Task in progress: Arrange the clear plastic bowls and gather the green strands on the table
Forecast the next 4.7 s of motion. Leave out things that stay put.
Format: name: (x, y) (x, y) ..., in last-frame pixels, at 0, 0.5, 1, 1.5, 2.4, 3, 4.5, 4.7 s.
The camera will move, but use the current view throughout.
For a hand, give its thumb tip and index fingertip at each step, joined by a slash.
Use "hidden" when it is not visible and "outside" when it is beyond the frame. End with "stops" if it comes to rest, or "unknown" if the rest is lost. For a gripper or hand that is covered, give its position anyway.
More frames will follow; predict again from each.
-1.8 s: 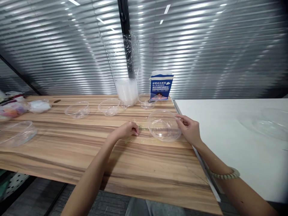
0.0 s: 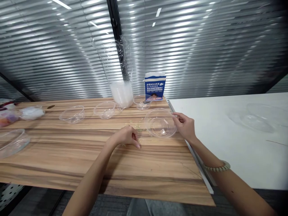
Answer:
left hand: (140, 149)/(136, 143) (136, 145)/(136, 143) (147, 124)/(146, 125) (124, 133)/(123, 133) (127, 139)/(129, 138) (127, 138)/(130, 138) (126, 142)/(128, 139) (126, 145)/(127, 142)

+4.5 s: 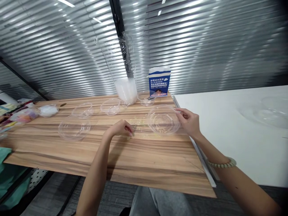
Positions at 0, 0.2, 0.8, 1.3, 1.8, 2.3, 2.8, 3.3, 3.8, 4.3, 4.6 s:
left hand: (131, 137)/(133, 134) (131, 139)/(132, 136) (134, 134)/(136, 134) (133, 136)/(135, 133) (130, 133)/(135, 134) (130, 133)/(133, 134) (129, 132)/(132, 133) (129, 131)/(133, 133) (137, 120)/(137, 123) (141, 120)/(143, 121) (125, 136)/(127, 136)
right hand: (177, 113)/(174, 111) (177, 113)/(174, 111) (177, 113)/(174, 111) (177, 113)/(174, 111) (177, 113)/(174, 111) (175, 113)/(172, 111) (175, 112)/(171, 110) (174, 113)/(169, 111) (173, 113)/(169, 111) (174, 113)/(170, 111) (173, 115)/(169, 113)

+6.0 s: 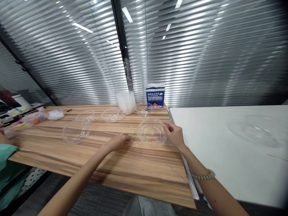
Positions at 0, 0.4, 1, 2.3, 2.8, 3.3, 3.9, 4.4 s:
left hand: (127, 142)/(128, 144) (128, 141)/(130, 144) (129, 141)/(130, 144) (131, 141)/(130, 144) (133, 143)/(131, 145) (133, 143)/(131, 145) (133, 142)/(131, 144) (132, 141)/(130, 144)
right hand: (165, 126)/(162, 124) (164, 126)/(161, 125) (164, 126)/(160, 125) (162, 128)/(159, 127) (161, 128)/(158, 128) stops

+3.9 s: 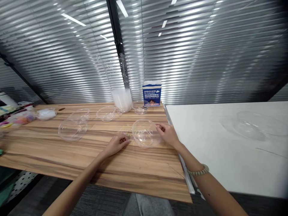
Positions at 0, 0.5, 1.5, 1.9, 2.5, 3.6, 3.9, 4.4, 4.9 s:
right hand: (157, 127)/(154, 126) (157, 127)/(154, 126) (156, 128)/(153, 128) (156, 128)/(153, 128) (156, 128)/(153, 129) stops

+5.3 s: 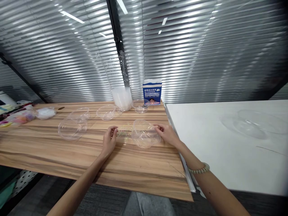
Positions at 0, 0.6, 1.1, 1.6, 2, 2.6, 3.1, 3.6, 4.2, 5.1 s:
clear plastic bowl: (146, 134) (156, 126) (157, 124) (158, 123) (158, 127) (165, 120) stops
left hand: (117, 130)/(117, 128) (116, 129)/(118, 131) (133, 145)/(134, 143) (134, 143)/(132, 144) (153, 125)/(152, 127) (126, 122)/(127, 123) (122, 124)/(121, 122) (131, 129)/(131, 122) (129, 125)/(130, 121) (129, 127)/(132, 123)
right hand: (155, 127)/(152, 126) (166, 119)/(164, 118) (168, 118)/(166, 118) (169, 118)/(167, 117) (165, 120)/(162, 119) (178, 117)/(176, 118) (176, 120)/(176, 121) stops

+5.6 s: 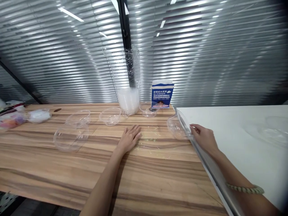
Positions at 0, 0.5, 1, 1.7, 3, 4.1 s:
clear plastic bowl: (179, 127) (178, 127) (177, 127) (175, 127) (168, 134) (166, 137)
left hand: (140, 134)/(142, 127) (141, 135)/(146, 129) (141, 133)/(143, 135) (142, 131)/(143, 133) (134, 125)/(136, 123) (159, 143)/(162, 148)
right hand: (191, 128)/(189, 126) (190, 127)/(188, 126) (190, 127)/(188, 126) (190, 126)/(187, 124) (183, 129)/(182, 124) (182, 132)/(177, 127)

